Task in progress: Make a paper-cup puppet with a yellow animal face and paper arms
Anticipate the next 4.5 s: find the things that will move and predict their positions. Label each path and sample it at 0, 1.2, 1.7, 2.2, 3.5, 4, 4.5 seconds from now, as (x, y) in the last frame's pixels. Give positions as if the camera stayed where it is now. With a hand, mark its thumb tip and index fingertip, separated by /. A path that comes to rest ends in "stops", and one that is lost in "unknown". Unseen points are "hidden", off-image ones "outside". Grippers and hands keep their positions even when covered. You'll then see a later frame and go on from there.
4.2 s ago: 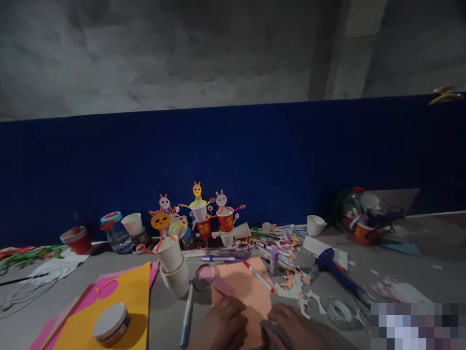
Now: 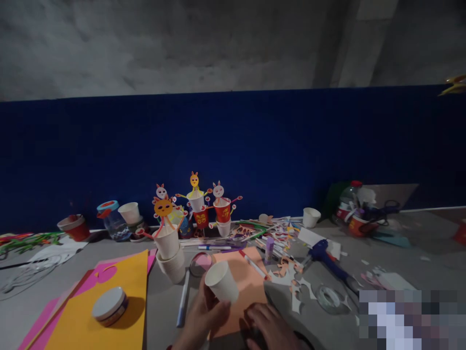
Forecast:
white paper cup: (222, 283) (222, 302) (219, 304) (231, 302) (233, 308) (219, 298) (226, 303)
black-handled scissors: (252, 329) (280, 316) (286, 318) (299, 323) (299, 323) (299, 328) (299, 333)
left hand: (228, 298)/(219, 267) (229, 307)/(224, 285) (222, 301)/(224, 289) (234, 317)/(229, 284) (238, 325)/(228, 284) (221, 300)/(224, 293) (227, 309)/(231, 294)
right hand: (257, 347)/(242, 323) (286, 336)/(276, 310) unknown

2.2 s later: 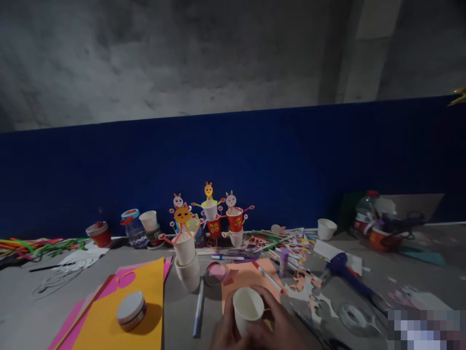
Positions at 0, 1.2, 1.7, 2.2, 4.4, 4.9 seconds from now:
white paper cup: (248, 311) (250, 317) (236, 307) (243, 311) (239, 302) (235, 299)
black-handled scissors: (318, 334) (318, 334) (320, 343) outside (277, 320) (271, 322)
left hand: (253, 326)/(245, 293) (257, 336)/(244, 293) (238, 308)/(240, 303) (245, 317)/(248, 303) (240, 310)/(242, 285) unknown

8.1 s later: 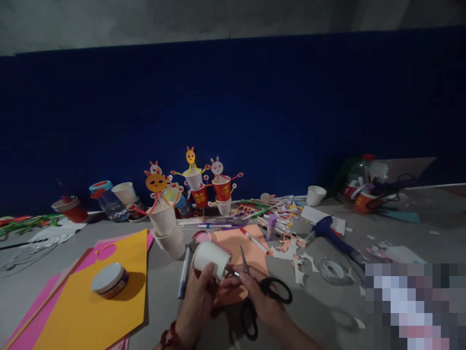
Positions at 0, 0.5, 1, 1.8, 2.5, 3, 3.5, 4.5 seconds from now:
white paper cup: (212, 261) (214, 264) (216, 261) (221, 260) stops
black-handled scissors: (251, 285) (250, 305) (252, 281) (257, 298) (256, 296) (250, 289) (251, 297) (254, 290)
left hand: (215, 262)/(212, 256) (214, 258)/(218, 257) (214, 265)/(217, 261) (210, 261)/(223, 260) (216, 263)/(225, 263) unknown
right hand: (242, 267)/(226, 268) (232, 285)/(227, 296) (240, 268)/(235, 278) (236, 282)/(228, 292) (237, 281)/(232, 296) (238, 274)/(233, 290) (235, 283)/(233, 294) (237, 275)/(234, 289)

